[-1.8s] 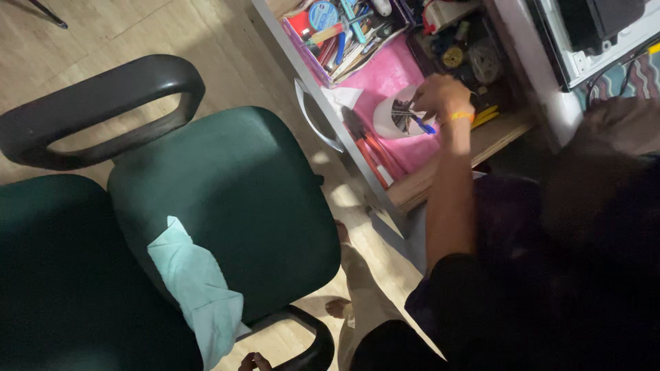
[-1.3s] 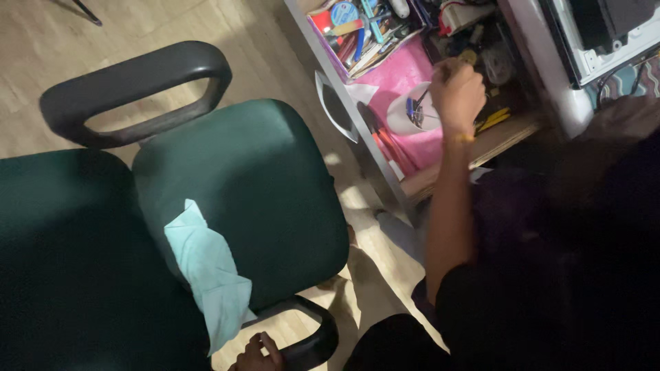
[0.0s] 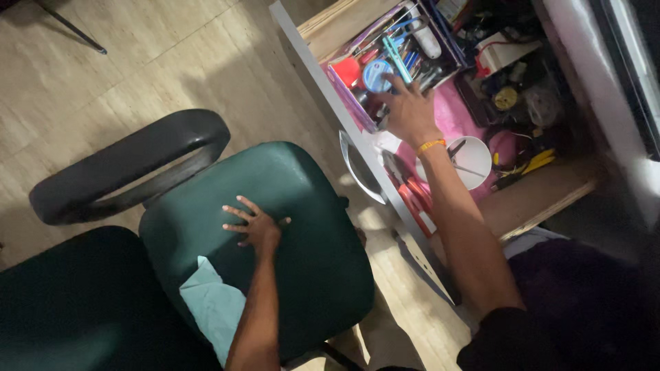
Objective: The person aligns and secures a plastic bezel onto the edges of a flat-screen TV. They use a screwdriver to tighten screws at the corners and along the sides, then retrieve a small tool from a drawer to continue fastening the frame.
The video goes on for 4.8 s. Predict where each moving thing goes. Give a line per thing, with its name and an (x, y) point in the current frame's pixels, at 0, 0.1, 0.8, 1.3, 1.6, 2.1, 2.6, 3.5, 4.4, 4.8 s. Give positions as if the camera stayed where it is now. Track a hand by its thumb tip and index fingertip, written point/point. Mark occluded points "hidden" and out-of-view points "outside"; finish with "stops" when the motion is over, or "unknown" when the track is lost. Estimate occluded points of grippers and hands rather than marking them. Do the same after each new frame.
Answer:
red plastic scraper: (346, 70) (346, 70) (347, 73) (389, 26) (367, 27) (357, 23) stops
small round blue tin: (377, 75) (377, 75) (377, 75) (377, 75) (377, 75) (368, 79) (377, 95) stops
light blue plastic tool: (397, 59) (397, 59) (392, 43) (395, 41) stops
left hand: (296, 215)/(231, 188) (295, 214)/(230, 188) (290, 214)/(224, 194) (287, 212)/(222, 195) (286, 213)/(221, 195) (285, 213)/(221, 196) (283, 210)/(218, 195) (280, 204)/(215, 193) stops
right hand: (385, 111)/(368, 97) (391, 112)/(376, 102) (345, 76)/(356, 58) (397, 8)/(404, 8) outside (370, 96)/(359, 62) (371, 56)/(364, 52) (367, 53)/(361, 52) (356, 60)/(341, 46) (359, 40)/(356, 29)

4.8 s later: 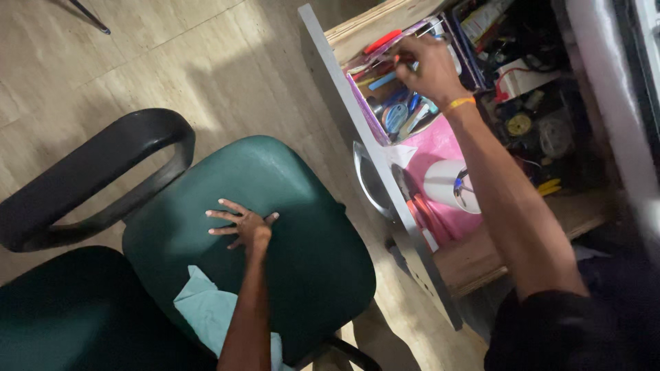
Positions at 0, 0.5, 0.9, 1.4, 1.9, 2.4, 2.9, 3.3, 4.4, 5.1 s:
wooden drawer with grey front: (454, 144) (454, 144) (454, 145) (505, 217) (556, 217) hidden hidden hidden hidden hidden
left hand: (280, 212)/(212, 195) (281, 209)/(210, 194) (287, 205)/(213, 183) (322, 290)/(311, 255) (584, 280)/(554, 241) outside outside outside outside outside
right hand: (385, 60)/(383, 48) (396, 76)/(396, 73) (339, 145)/(337, 132) (374, 275)/(380, 252) outside outside outside outside outside outside

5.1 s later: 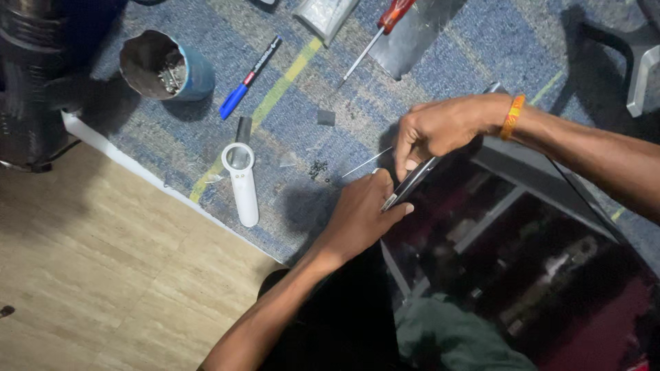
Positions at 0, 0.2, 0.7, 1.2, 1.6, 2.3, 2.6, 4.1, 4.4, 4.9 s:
flat-screen TV with black bezel: (510, 283) (504, 286) (498, 290) (494, 295) (489, 291) (481, 288) (476, 288) (478, 281) (484, 284) (486, 283)
left hand: (411, 208)/(386, 196) (408, 210)/(381, 201) (408, 210)/(384, 198) (402, 213)/(383, 197) (396, 212)/(370, 205) (389, 206)/(375, 197) (390, 208)/(377, 197) (431, 162)/(418, 159) (432, 165)/(418, 159) (433, 167)/(414, 160)
right hand: (414, 170)/(398, 178) (417, 169)/(399, 183) (404, 181)/(396, 190) (412, 174)/(395, 193) (414, 158)/(404, 165) (425, 137)/(402, 144) (441, 118)/(426, 126) (435, 115)/(427, 120) (442, 112)/(435, 119) (441, 125)/(430, 136)

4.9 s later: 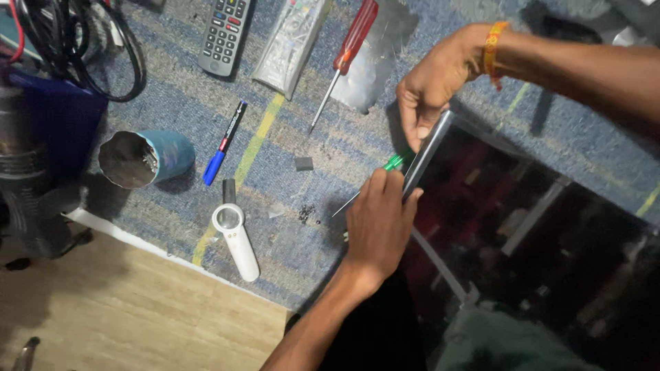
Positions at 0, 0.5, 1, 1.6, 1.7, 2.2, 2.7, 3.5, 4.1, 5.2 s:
flat-screen TV with black bezel: (521, 294) (527, 305) (544, 312) (514, 333) (506, 331) (465, 249) (491, 276) (475, 275) (440, 252) (483, 265)
small yellow-handled tool: hidden hidden (485, 312) outside outside outside outside outside outside outside
left hand: (422, 191)/(401, 187) (415, 191)/(395, 180) (311, 314)/(289, 308) (298, 302)/(280, 294) (296, 295)/(278, 286) (289, 248)/(262, 242) (320, 185)/(304, 190) (323, 200)/(303, 189) outside outside
right hand: (426, 143)/(419, 154) (430, 124)/(400, 110) (461, 302)/(481, 293) outside outside outside (632, 368)/(625, 363) outside outside outside

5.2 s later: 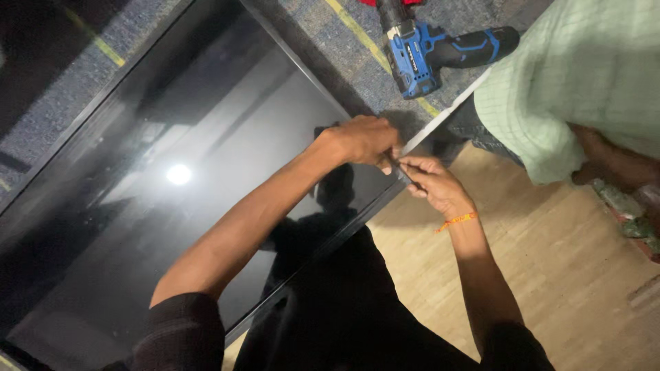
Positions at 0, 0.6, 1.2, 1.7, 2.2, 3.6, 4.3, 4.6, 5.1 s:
flat-screen TV with black bezel: (196, 196) (196, 191) (198, 188) (197, 188) (192, 187) (192, 178) (195, 174) stops
left hand: (386, 173)/(391, 156) (387, 183)/(397, 154) (364, 160)/(361, 135) (366, 161)/(361, 141) (353, 152)/(345, 120) (349, 145)/(335, 117) (351, 144)/(336, 118) (352, 141)/(336, 111) (343, 135)/(324, 99)
right hand: (405, 168)/(397, 165) (405, 172)/(399, 162) (387, 156)/(377, 153) (383, 157)/(376, 151) (374, 150)/(363, 147) (360, 137)/(349, 131) (358, 127)/(351, 121) (353, 127)/(344, 122) (347, 111)/(342, 103)

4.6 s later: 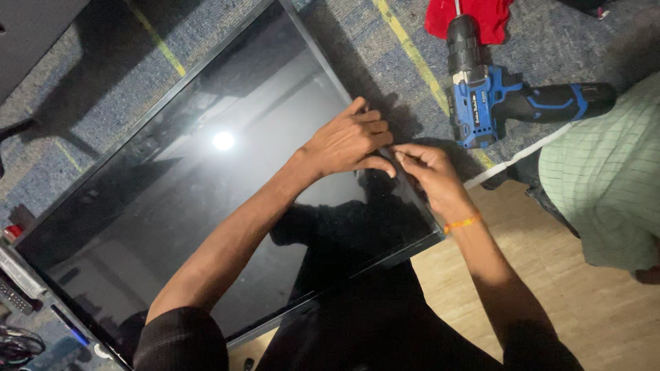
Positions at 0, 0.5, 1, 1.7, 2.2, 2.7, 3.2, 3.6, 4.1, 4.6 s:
left hand: (391, 179)/(381, 141) (383, 170)/(370, 126) (361, 135)/(348, 87) (362, 137)/(345, 93) (361, 137)/(346, 93) (340, 98)/(327, 48) (339, 103)/(327, 57) (339, 100)/(324, 54) (334, 92)/(311, 41) (331, 93)/(313, 41)
right hand: (396, 155)/(388, 147) (393, 142)/(388, 132) (369, 109)/(359, 107) (376, 121)/(366, 118) (367, 108)/(360, 103) (352, 86)/(343, 85) (343, 77)/(335, 74) (343, 73)/(339, 69) (344, 83)/(337, 80) (336, 67)/(326, 63)

